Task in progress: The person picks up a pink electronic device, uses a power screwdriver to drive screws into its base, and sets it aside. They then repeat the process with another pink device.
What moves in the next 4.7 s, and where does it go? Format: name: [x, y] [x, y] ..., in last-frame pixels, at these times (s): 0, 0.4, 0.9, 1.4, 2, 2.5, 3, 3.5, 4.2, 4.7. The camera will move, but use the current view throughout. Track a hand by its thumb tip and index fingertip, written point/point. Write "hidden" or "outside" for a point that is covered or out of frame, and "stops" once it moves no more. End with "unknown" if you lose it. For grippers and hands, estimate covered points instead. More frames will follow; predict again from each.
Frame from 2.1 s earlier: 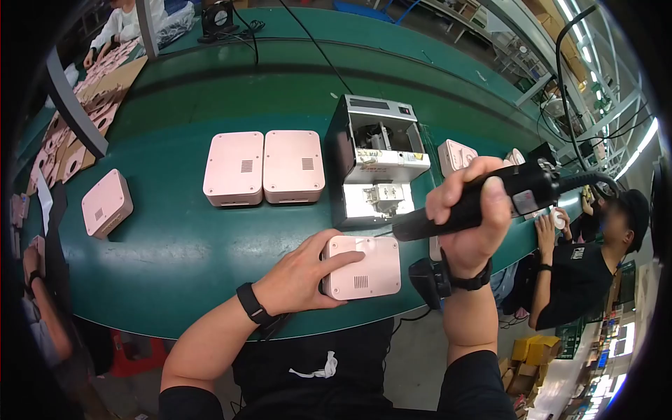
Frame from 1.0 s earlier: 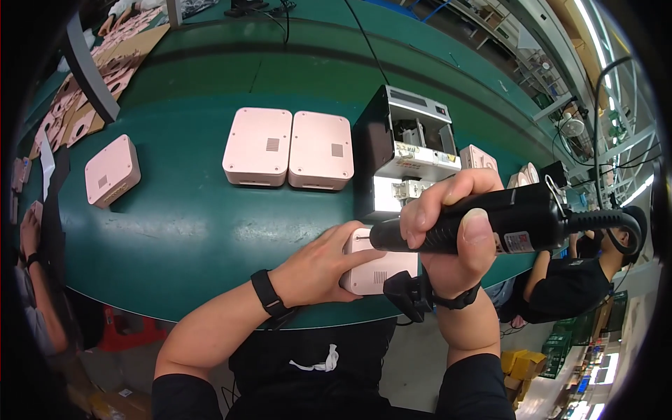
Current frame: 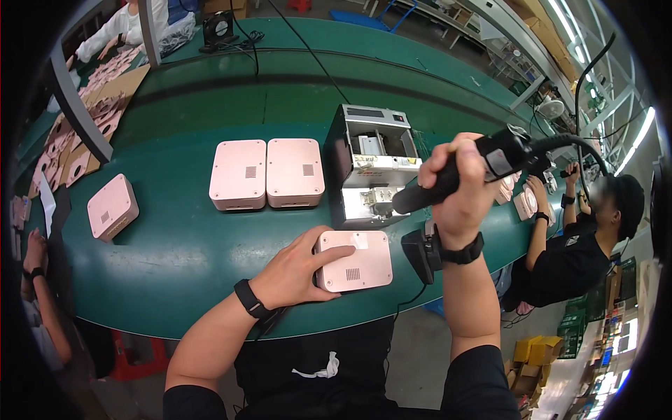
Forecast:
black power screwdriver: [462, 171] [489, 249] [476, 267] [478, 256] [462, 195] [465, 175] [463, 265] [441, 275] [473, 175] [463, 238]
right hand: [469, 142]/[455, 139] [519, 235]/[492, 221] [491, 263]/[472, 244] [496, 253]/[473, 233] [472, 165]/[455, 163] [485, 147]/[464, 146] [492, 269]/[463, 233] [455, 282]/[439, 251] [480, 148]/[464, 146] [507, 215]/[465, 205]

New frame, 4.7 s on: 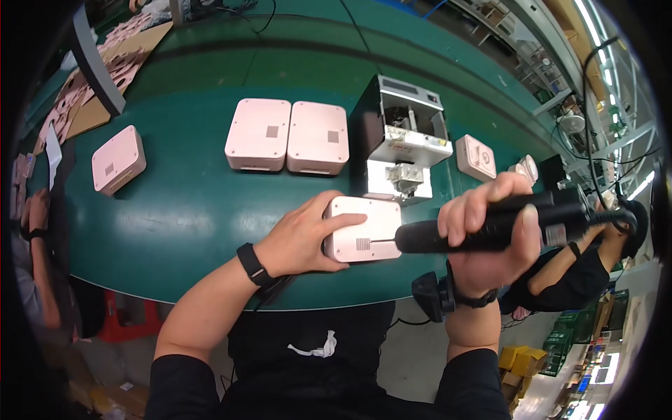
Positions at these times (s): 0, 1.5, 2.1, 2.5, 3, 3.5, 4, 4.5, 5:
black power screwdriver: [494, 227] [514, 293] [492, 315] [492, 327] [466, 310] [466, 304] [482, 319] [147, 206] [185, 132]
pink electronic device: [363, 229] [370, 233] [389, 256] [420, 263] [441, 266] [458, 241] [480, 216] stops
pink electronic device: [463, 227] [463, 227] [463, 227] [463, 227] [463, 227] [480, 212] [489, 195] stops
left hand: [341, 263]/[362, 220] [347, 266]/[365, 221] [365, 272]/[371, 236] [406, 230]/[397, 260] [418, 291]/[429, 254] [450, 273]/[470, 242] [483, 286]/[485, 253] [185, 281]/[219, 248] [135, 206]/[170, 175]
right hand: [539, 210]/[498, 193] [568, 347]/[544, 275] [500, 331]/[494, 299] [501, 347]/[493, 318] [473, 295]/[472, 291] [475, 288]/[475, 282] [504, 300]/[502, 293] [272, 163]/[261, 130] [223, 9]/[239, 2]

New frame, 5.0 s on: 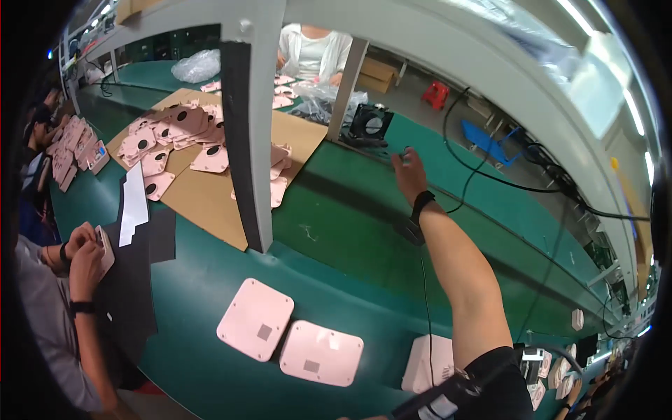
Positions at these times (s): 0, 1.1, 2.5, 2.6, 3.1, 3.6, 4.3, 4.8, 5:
black power screwdriver: [430, 405] outside [502, 400] [500, 399] [495, 404] stops
left hand: outside outside outside/[421, 413] [413, 400]/[412, 391] [403, 396]/[404, 389] unknown
right hand: [393, 155]/[406, 150] outside/[381, 417] [507, 394]/[500, 396] [504, 396]/[498, 396] [499, 401]/[496, 397] stops

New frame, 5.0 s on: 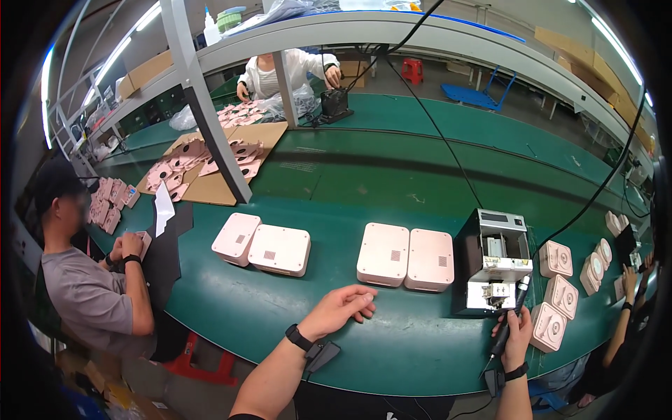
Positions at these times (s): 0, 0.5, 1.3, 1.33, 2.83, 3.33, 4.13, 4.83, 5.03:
black power screwdriver: [511, 315] [510, 315] [510, 310] [510, 312] [551, 317] [571, 305] [561, 271] [543, 303] [542, 301]
pink electronic device: [279, 250] [279, 250] [436, 338] [436, 338] [436, 344] [444, 339] stops
pink electronic device: [236, 238] [236, 238] [236, 238] [236, 238] [339, 250] [346, 251] stops
left hand: [366, 296]/[374, 293] [270, 275]/[280, 223] [411, 361]/[439, 318] [412, 361]/[440, 318] [354, 271]/[338, 243] [420, 371]/[452, 327] stops

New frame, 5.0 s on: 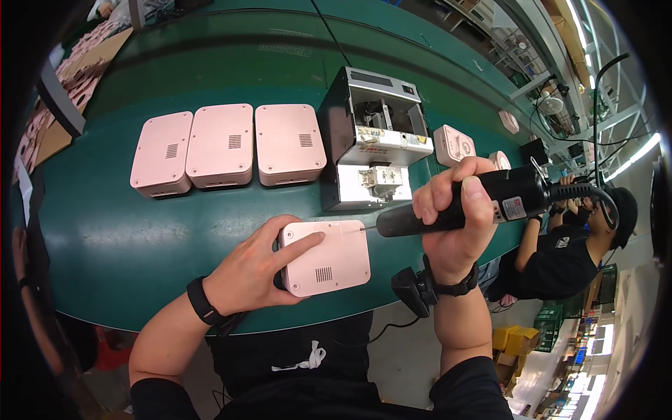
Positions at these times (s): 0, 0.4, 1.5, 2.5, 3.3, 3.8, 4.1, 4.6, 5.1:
black power screwdriver: [465, 203] [491, 204] [469, 185] [493, 191] [440, 198] [441, 204] [447, 197] [499, 162] [504, 240]
pink electronic device: [324, 257] [327, 258] [355, 248] [357, 246] [360, 249] [358, 248] [360, 248] [347, 244] [343, 241]
left hand: [300, 295]/[324, 237] [304, 293]/[328, 237] [330, 285]/[358, 231] [333, 283]/[358, 234] [333, 281]/[360, 238] [333, 283]/[358, 238] [333, 283]/[361, 238] [320, 280]/[347, 231] [318, 277]/[344, 228]
right hand: [471, 182]/[458, 174] [494, 172]/[482, 168] [482, 156]/[463, 156] [514, 154]/[489, 152] [456, 173]/[431, 161] [449, 194]/[427, 171] [445, 181]/[426, 164] [504, 124]/[494, 123] [521, 219]/[500, 208]

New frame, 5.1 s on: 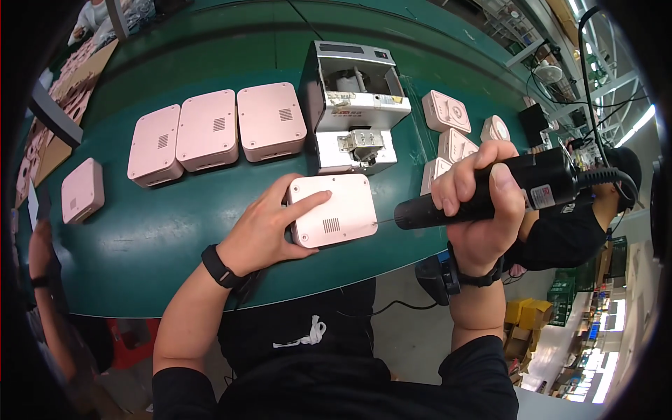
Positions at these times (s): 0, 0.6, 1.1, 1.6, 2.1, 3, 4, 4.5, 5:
black power screwdriver: [487, 191] [473, 209] [469, 197] [466, 118] [460, 227] [481, 151] [382, 255] [350, 272] [524, 305]
pink electronic device: [332, 210] [332, 211] [333, 212] [334, 213] [333, 210] [335, 211] [338, 210] [336, 210] [358, 235]
right hand: [503, 166]/[480, 157] [490, 195]/[471, 181] [479, 186]/[464, 170] [475, 84]/[456, 85] [495, 216]/[463, 191] [512, 126]/[481, 114] [422, 289]/[408, 210] [355, 310]/[363, 226] [510, 334]/[516, 291]

